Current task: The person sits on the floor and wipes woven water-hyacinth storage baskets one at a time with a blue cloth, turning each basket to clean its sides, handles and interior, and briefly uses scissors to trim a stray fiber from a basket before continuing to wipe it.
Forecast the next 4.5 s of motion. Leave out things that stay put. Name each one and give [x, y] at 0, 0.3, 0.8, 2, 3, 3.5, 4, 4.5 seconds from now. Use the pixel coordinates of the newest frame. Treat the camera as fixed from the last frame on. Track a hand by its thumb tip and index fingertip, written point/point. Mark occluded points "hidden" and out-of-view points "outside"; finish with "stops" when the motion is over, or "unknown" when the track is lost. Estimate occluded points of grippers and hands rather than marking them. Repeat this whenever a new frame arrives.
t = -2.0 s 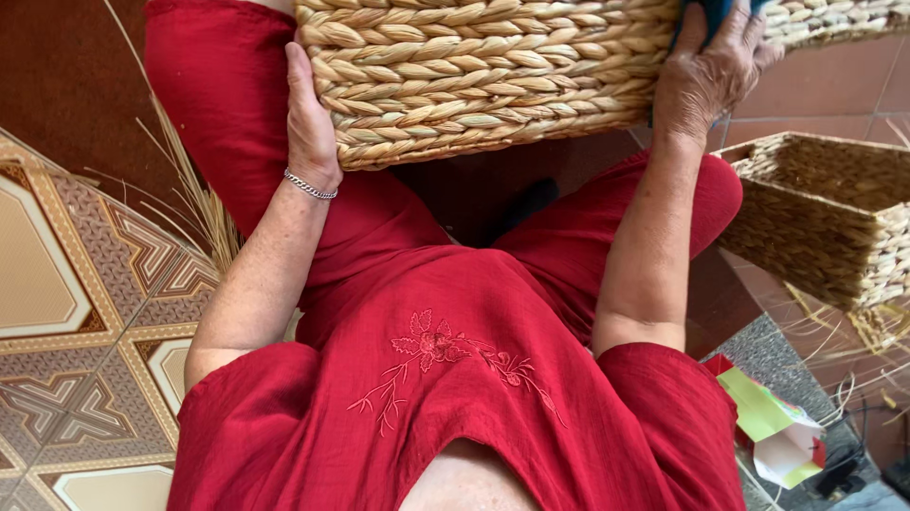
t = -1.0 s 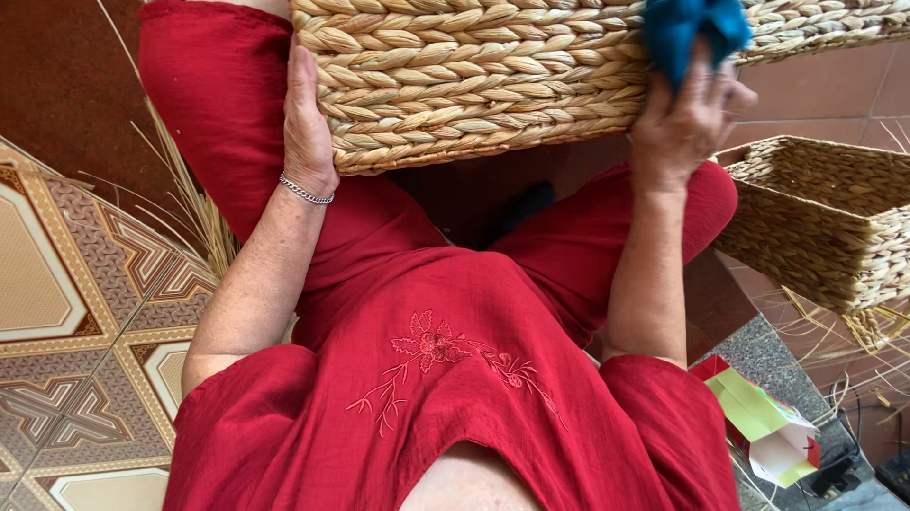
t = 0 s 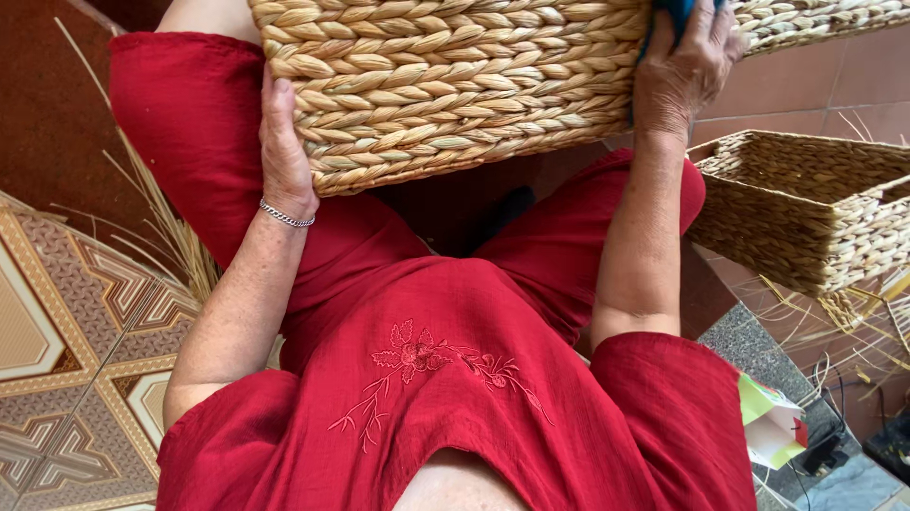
blue cloth: [680, 14] [534, 57] [509, 70] [661, 65] [662, 56] [438, 92] [581, 49] [451, 85]
large woven basket: [455, 82] [449, 89] [436, 90] [450, 91] [463, 112] [496, 100] [493, 81] [504, 83]
left hand: [277, 84]/[279, 48] [268, 90]/[279, 50] [247, 95]/[281, 65] [262, 79]/[265, 43] [331, 154]/[312, 114] [312, 147]/[297, 103] [328, 130]/[356, 104] [299, 115]/[320, 71]
right hand: [658, 10]/outside [526, 118]/[536, 67] [522, 125]/[524, 91] [664, 51]/[684, 26] [620, 85]/[656, 54] [477, 139]/[461, 104] [571, 93]/[583, 67] [482, 132]/[466, 96]

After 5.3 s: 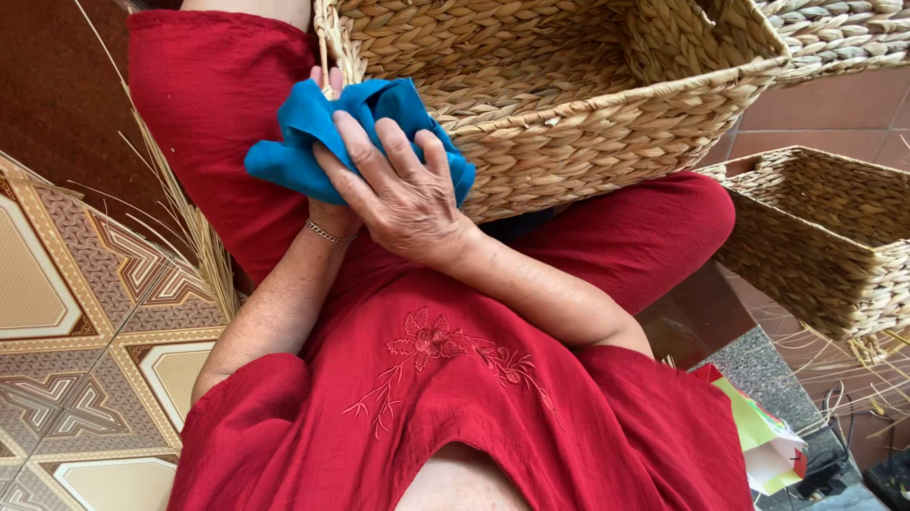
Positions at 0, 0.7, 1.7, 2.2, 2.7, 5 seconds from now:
blue cloth: [348, 131] [626, 56] [600, 79] [476, 116] [765, 94] outside
large woven basket: [547, 92] [519, 93] [518, 111] [516, 110] [513, 114] [624, 48]
left hand: [361, 121]/[335, 73] [322, 102]/[331, 65] [308, 99]/[322, 68] [304, 101]/[316, 73] [349, 88]/[341, 52] [682, 34]/[719, 17]
right hand: [359, 175]/[331, 138] [604, 107]/[628, 70] [583, 114]/[600, 83] [495, 144]/[483, 121] [827, 77]/[824, 50] outside

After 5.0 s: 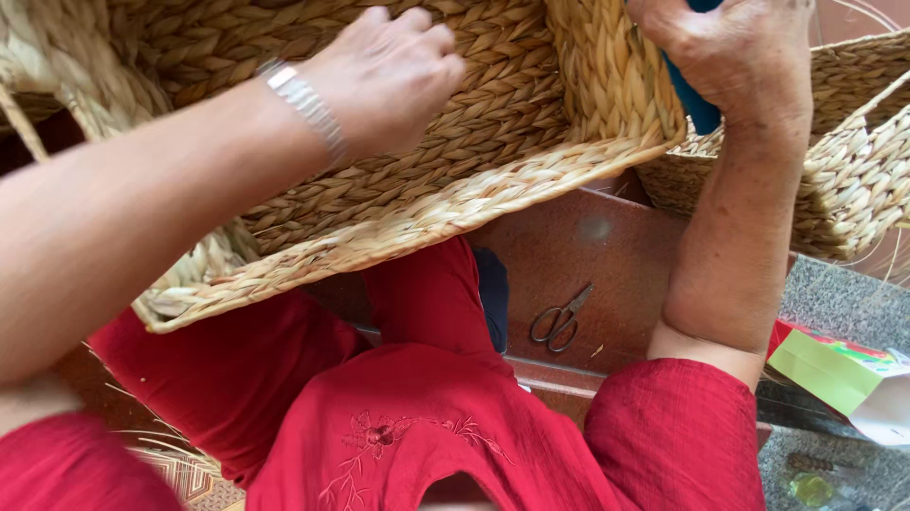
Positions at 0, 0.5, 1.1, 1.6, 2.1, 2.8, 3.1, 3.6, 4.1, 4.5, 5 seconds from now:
blue cloth: [694, 78] [689, 41] outside outside outside outside [722, 84] [725, 102] [447, 236] [392, 278] [524, 215]
large woven basket: [384, 142] [352, 106] [351, 109] [381, 106] [395, 100] [372, 105] [397, 153] [417, 180] [408, 185] [412, 196] [399, 197]
left hand: [409, 114]/[432, 83] [485, 77]/[529, 16] [528, 99]/[533, 21] [522, 74]/[526, 14] unknown

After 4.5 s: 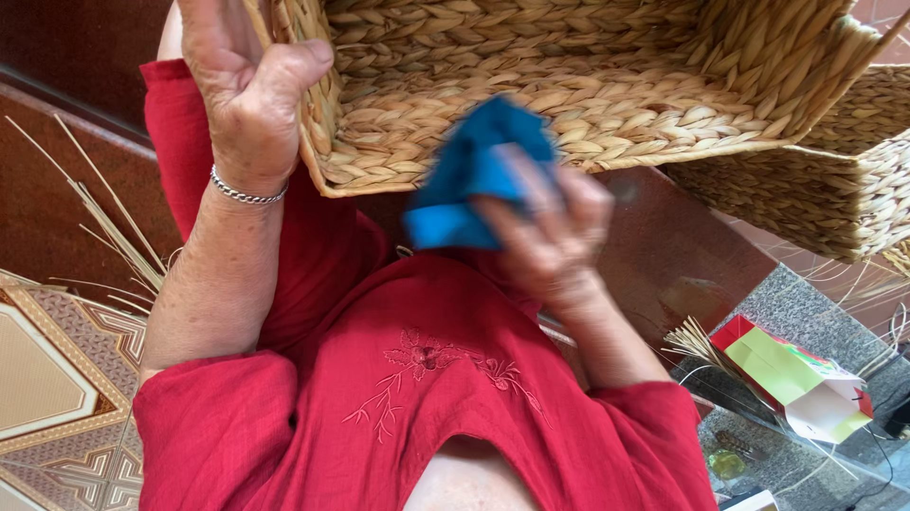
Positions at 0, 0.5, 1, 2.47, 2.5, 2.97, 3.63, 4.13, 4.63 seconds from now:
blue cloth: [481, 173] [630, 143] [399, 266] [723, 58] [740, 59] [572, 113] [668, 27] [726, 227] [767, 261]
large woven basket: [547, 78] [508, 90] [529, 88] outside outside outside outside outside [753, 22]
left hand: [315, 55]/outside [262, 72]/outside [271, 53]/outside [289, 74]/outside [304, 93]/outside [354, 93]/[304, 66] outside outside [648, 113]/[671, 119]
right hand: [493, 215]/[481, 193] [613, 200]/[631, 152] [454, 295]/[432, 266] [685, 105]/[736, 55] [696, 104]/[753, 64] [587, 109]/[584, 96] [703, 13]/outside [737, 230]/[751, 225] [815, 230]/[817, 248]

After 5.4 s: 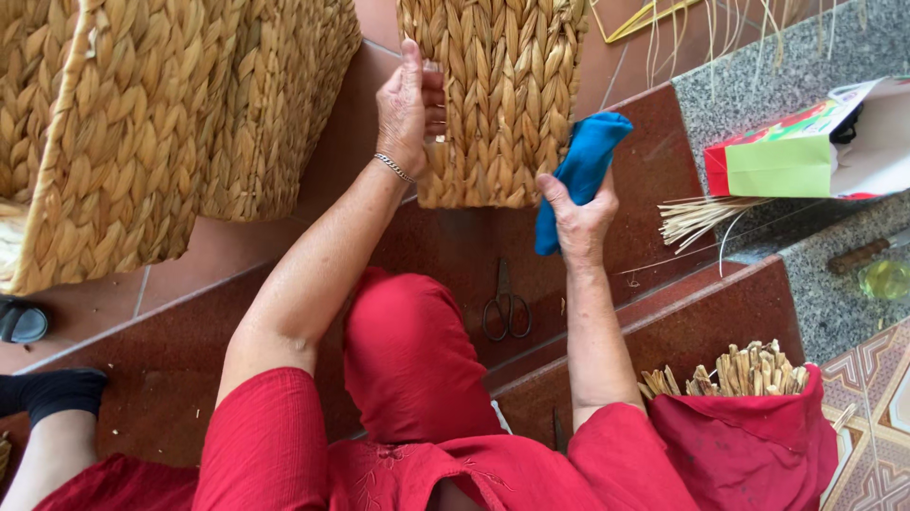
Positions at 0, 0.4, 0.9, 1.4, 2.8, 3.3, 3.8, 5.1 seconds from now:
blue cloth: [583, 170] [565, 154] [566, 104] [183, 301] hidden [124, 490] outside [53, 420]
smaller woven basket: [495, 97] [409, 155] [299, 350] outside outside [6, 510] outside outside
left hand: [405, 28]/[446, 66] [299, 54]/[325, 93] [72, 273]/[158, 305] outside outside/[87, 479] outside/[132, 470] outside/[128, 497] outside
right hand: [543, 176]/[575, 148] [564, 172]/[582, 154] [545, 174]/[544, 124] [207, 328]/[190, 299] unknown

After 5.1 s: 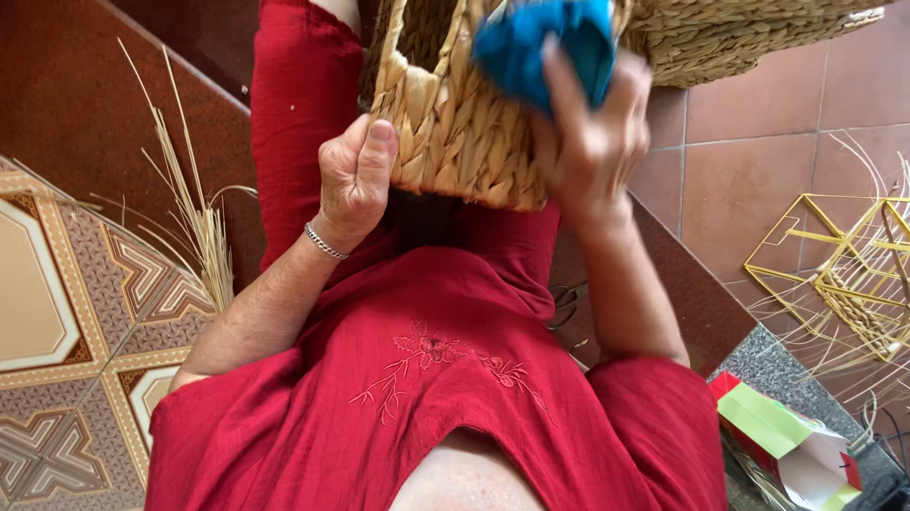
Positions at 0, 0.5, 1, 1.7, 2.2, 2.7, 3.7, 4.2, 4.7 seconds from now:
blue cloth: [543, 50] [543, 61] [513, 181] [667, 24] [505, 104] outside [431, 192] [473, 204] [508, 214]
smaller woven basket: [469, 106] [464, 87] [476, 65] [469, 76] [497, 56] [488, 59] [505, 61] [490, 63] [482, 96]
left hand: [383, 125]/[381, 160] [294, 35]/[380, 56] outside outside outside outside outside outside outside
right hand: [537, 76]/[550, 29] [539, 98]/[547, 42] [505, 215]/[517, 174] outside [516, 135]/[506, 88] [526, 51]/outside [454, 216]/[418, 194] unknown

